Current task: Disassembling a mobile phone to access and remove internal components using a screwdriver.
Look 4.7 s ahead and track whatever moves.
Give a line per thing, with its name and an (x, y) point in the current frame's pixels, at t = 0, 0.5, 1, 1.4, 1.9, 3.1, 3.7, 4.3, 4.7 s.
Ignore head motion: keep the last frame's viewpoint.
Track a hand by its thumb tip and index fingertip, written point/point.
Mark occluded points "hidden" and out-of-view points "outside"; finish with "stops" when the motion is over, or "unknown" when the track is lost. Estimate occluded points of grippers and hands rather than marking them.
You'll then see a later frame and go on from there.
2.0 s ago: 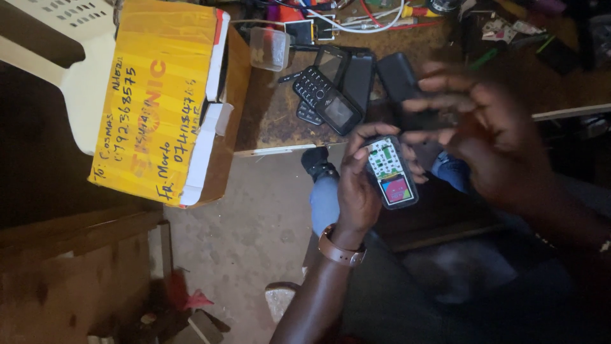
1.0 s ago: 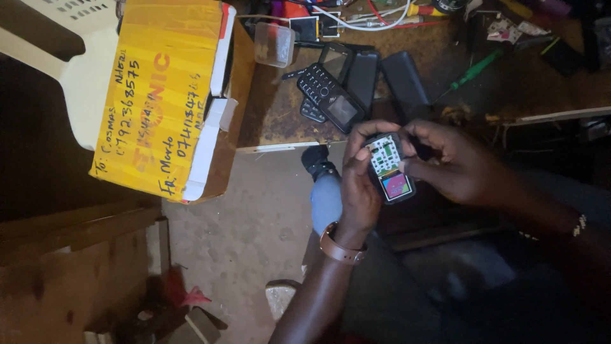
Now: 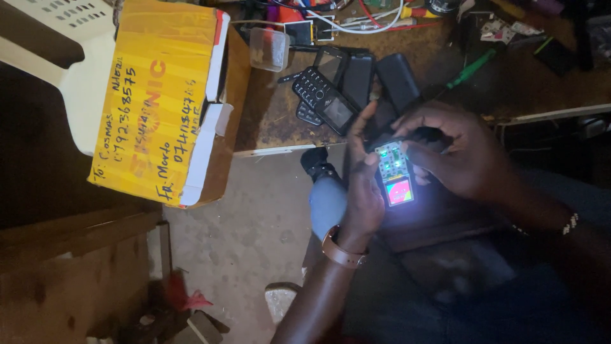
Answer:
left hand: (377, 154)/(374, 107) (381, 157)/(380, 112) (377, 154)/(382, 111) (379, 154)/(382, 111) (383, 156)/(385, 111) (393, 152)/(391, 131) stops

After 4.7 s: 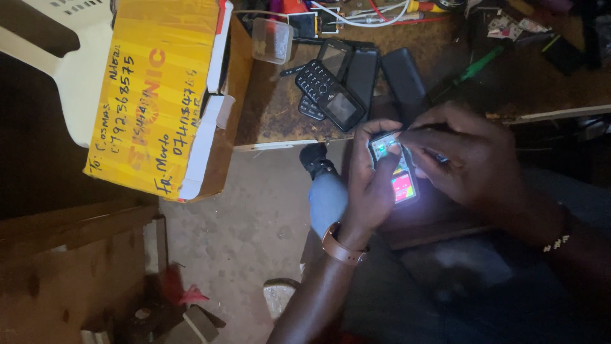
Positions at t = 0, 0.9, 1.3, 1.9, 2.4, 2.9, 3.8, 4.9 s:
left hand: (395, 148)/(393, 127) (395, 146)/(398, 131) (394, 144)/(398, 132) (397, 147)/(399, 132) (401, 149)/(401, 133) (402, 152)/(401, 134) (389, 144)/(381, 134) (395, 147)/(401, 135)
right hand: (412, 150)/(398, 136) (407, 150)/(407, 140) (407, 153)/(406, 143) (409, 145)/(412, 138) (408, 147)/(413, 139) (409, 149)/(413, 139) outside (500, 113)/(500, 65)

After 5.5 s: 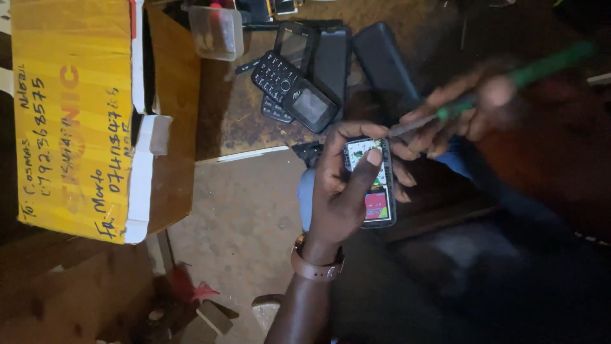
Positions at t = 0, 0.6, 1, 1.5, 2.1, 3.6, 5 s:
green-handled screwdriver: (501, 88) (475, 114) (471, 114) (469, 113) (469, 106) (463, 111) (468, 113)
right hand: (489, 102)/(443, 100) (404, 152)/(421, 132) (402, 156)/(419, 132) (406, 155)/(418, 133) (408, 142)/(420, 127) (405, 145)/(417, 130) (406, 149)/(419, 135)

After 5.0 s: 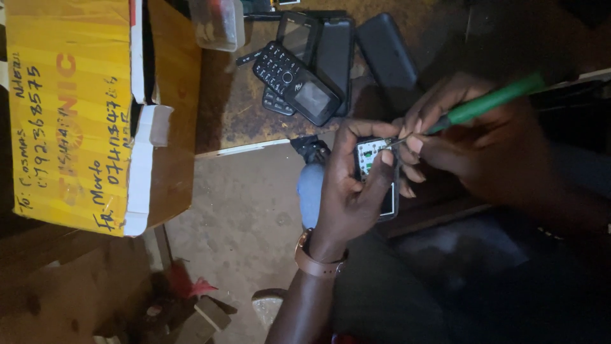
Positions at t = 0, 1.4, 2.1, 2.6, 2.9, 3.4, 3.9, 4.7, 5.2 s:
green-handled screwdriver: (473, 109) (471, 109) (474, 107) (473, 110) (472, 111) (477, 111) (475, 112) (492, 105) (491, 105)
right hand: (409, 144)/(422, 130) (404, 150)/(419, 135) (409, 142)/(421, 132) (404, 150)/(419, 135) (405, 151)/(420, 134) (406, 146)/(422, 134) (406, 150)/(419, 136) (421, 139)/(437, 125) (458, 115)/(443, 119)

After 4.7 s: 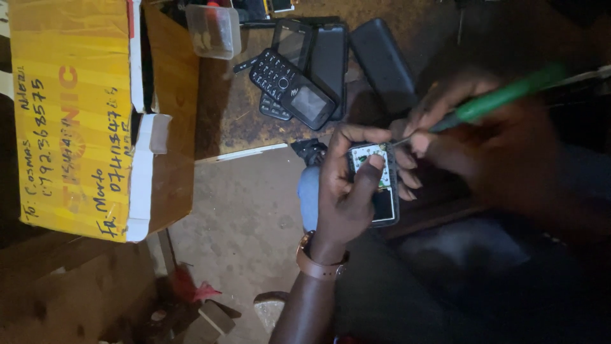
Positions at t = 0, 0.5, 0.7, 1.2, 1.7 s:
green-handled screwdriver: (482, 107) (481, 108) (419, 133) (419, 127) (418, 119)
right hand: (414, 142)/(429, 128) (450, 118)/(435, 121) (398, 166)/(406, 142) (397, 153)/(405, 138) (396, 149)/(400, 139)

